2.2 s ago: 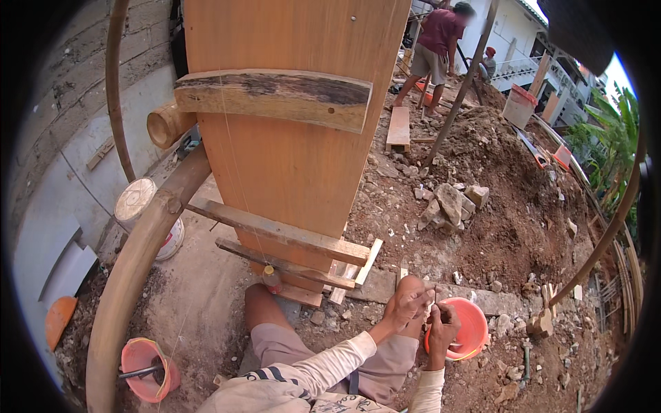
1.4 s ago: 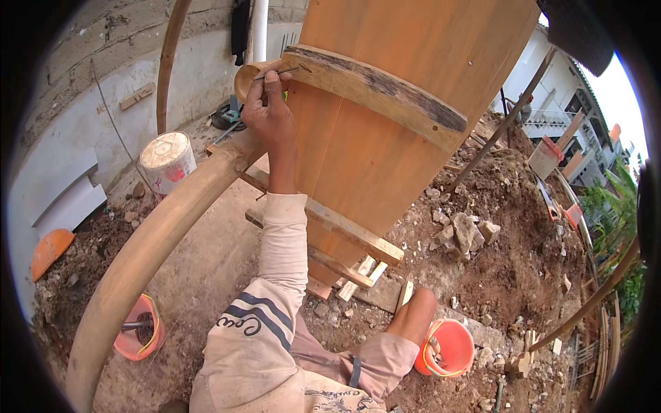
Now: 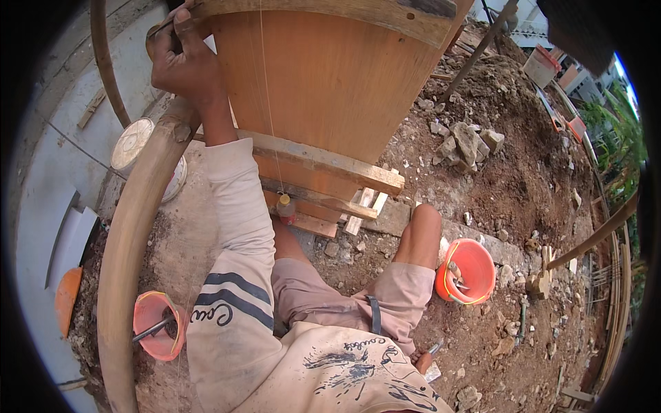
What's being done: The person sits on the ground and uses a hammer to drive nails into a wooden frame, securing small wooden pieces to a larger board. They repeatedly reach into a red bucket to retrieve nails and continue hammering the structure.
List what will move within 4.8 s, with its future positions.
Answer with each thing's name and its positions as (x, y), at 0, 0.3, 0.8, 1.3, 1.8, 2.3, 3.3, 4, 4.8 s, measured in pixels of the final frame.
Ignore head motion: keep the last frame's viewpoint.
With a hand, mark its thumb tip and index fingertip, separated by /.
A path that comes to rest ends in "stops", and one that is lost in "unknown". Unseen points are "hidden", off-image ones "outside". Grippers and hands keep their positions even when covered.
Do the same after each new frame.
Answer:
hatchet with metal handle: (434, 348) (492, 323) (495, 226) (470, 129) outside outside outside hidden outside
left hand: (182, 10)/(186, 9) (189, 10)/(192, 7) (202, 4)/(200, 1) (213, 1)/outside outside outside (259, 14)/(246, 24) outside/(299, 10) outside/(299, 9)
right hand: (424, 350)/(420, 350) (481, 328)/(471, 327) (482, 254)/(472, 262) (477, 186)/(481, 191) (403, 85)/(446, 101) outside outside/(410, 34) outside outside

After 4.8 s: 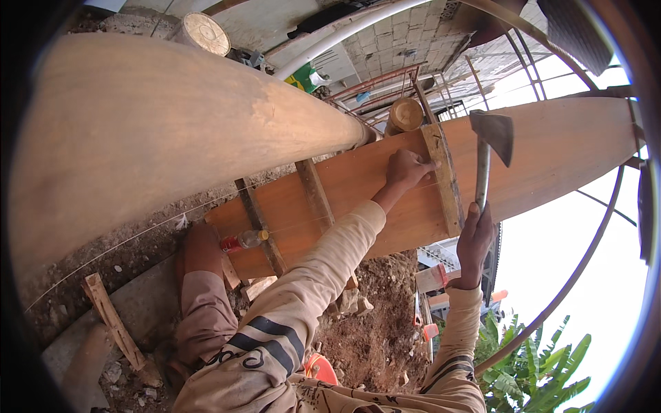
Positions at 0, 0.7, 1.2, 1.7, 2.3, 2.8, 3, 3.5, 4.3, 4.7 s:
hatchet with metal handle: (484, 160) (505, 235) (456, 166) (490, 161) (556, 272) (464, 171) (556, 192) (552, 279) (556, 279) (549, 270)
right hand: (479, 203)/(477, 209) (477, 237)/(471, 233) (465, 208)/(468, 215) (489, 201)/(489, 208) (505, 229)/(493, 221) (481, 210)/(481, 216) (515, 218)/(503, 218) (501, 231)/(493, 226) (508, 229)/(494, 223) (506, 222)/(492, 222)

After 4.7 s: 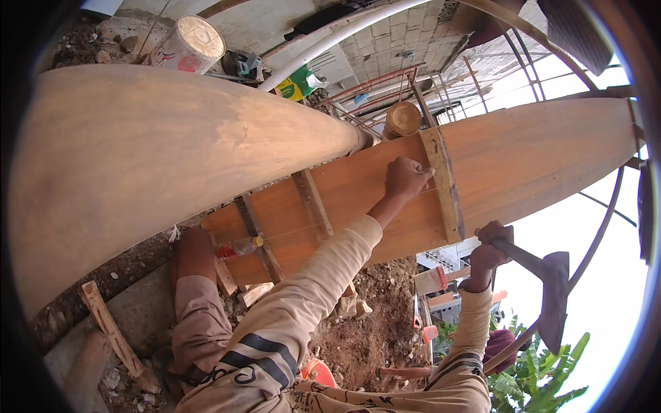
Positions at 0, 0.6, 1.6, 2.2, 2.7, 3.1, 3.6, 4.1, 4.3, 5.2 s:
hatchet with metal handle: (539, 273) (455, 159) (531, 253) (502, 151) (492, 191) (416, 260) (323, 373) (255, 412) (268, 407) (274, 406)
short wooden batten: hidden hidden hidden hidden hidden hidden hidden (294, 333) (294, 333) (286, 318)
left hand: (429, 169)/(417, 185) (422, 168)/(411, 183) (428, 169)/(417, 186) (424, 163)/(412, 181) (423, 167)/(412, 182) (412, 174)/(395, 185) (415, 197)/(449, 197) (427, 157)/(446, 147) (425, 185)/(442, 176) (253, 308)/(247, 309)
right hand: (495, 225)/(481, 224) (470, 200)/(470, 212) (483, 216)/(476, 221) (497, 199)/(487, 215) (464, 198)/(461, 208) (414, 282)/(411, 288) (320, 393)/(312, 408) outside (252, 406)/(257, 412) (269, 362)/(277, 361)

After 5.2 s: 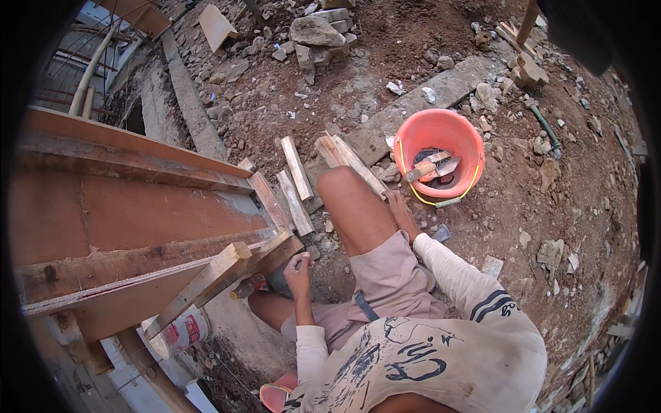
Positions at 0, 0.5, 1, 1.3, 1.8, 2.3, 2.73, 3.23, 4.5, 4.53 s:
hatchet with metal handle: (441, 234) (432, 226) (423, 218) (418, 214) (358, 181) (338, 175) (331, 176) (353, 170) (312, 158) (323, 150)
short wooden batten: (334, 154) (343, 177) (348, 182) (346, 184) (341, 189) (345, 186) (338, 187) (342, 198) (334, 208) (335, 204)
left hand: (307, 252)/(309, 253) (344, 211)/(336, 215) (361, 201)/(355, 208) (362, 203)/(355, 209) (360, 216)/(344, 215) (360, 212)/(344, 208) (357, 210)/(338, 206) (354, 217)/(343, 218) (339, 217)/(336, 225) (339, 215)/(337, 223)
right hand: (387, 208)/(389, 193) (454, 272)/(459, 263) (445, 264)/(449, 259) (425, 235)/(430, 233) (377, 198)/(382, 194) (357, 181)/(367, 182) (349, 181)/(359, 178) (372, 189)/(381, 191) (337, 178)/(348, 178) (336, 172)/(346, 174)

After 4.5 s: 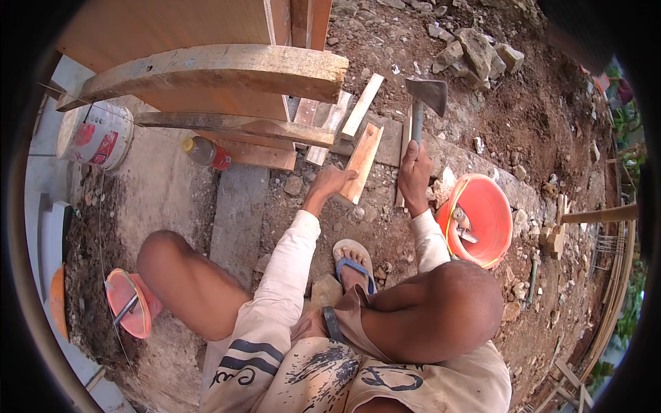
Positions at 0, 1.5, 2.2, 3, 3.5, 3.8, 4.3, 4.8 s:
hatchet with metal handle: (419, 114) (396, 136) (467, 146) hidden hidden hidden hidden hidden
short wooden batten: (360, 162) (353, 162) (427, 136) hidden hidden hidden hidden hidden
left hand: (357, 174)/(339, 179) (345, 173)/(341, 180) (402, 197)/(389, 163) unknown
right hand: (409, 140)/(405, 150) (397, 156)/(400, 171) (419, 161)/(436, 175) unknown

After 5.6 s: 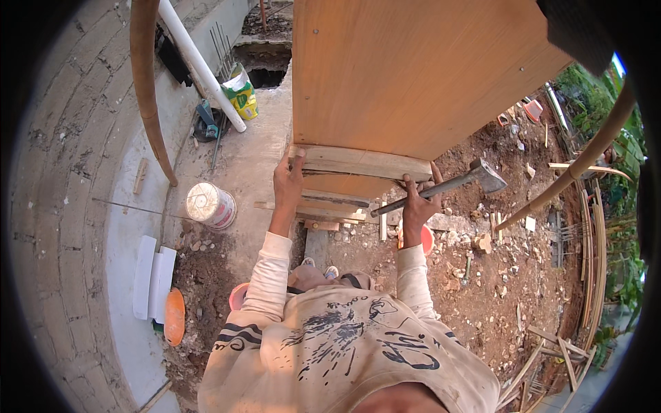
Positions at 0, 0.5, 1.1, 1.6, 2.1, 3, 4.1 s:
hatchet with metal handle: (454, 184) (443, 185) (442, 182) (445, 186) (416, 246) (419, 211) (419, 189)
left hand: (301, 151)/(300, 150) (296, 148)/(292, 141) (298, 151)/(290, 141) (309, 154)/(297, 147) (309, 149)/(298, 144) (311, 142)/(300, 138) (339, 155)/(322, 151)
right hand: (406, 176)/(431, 164) (397, 179)/(416, 171) (395, 182)/(412, 179) (415, 191)/(424, 191) (438, 253)/(445, 237) (437, 214)/(448, 199) (444, 198)/(454, 190)

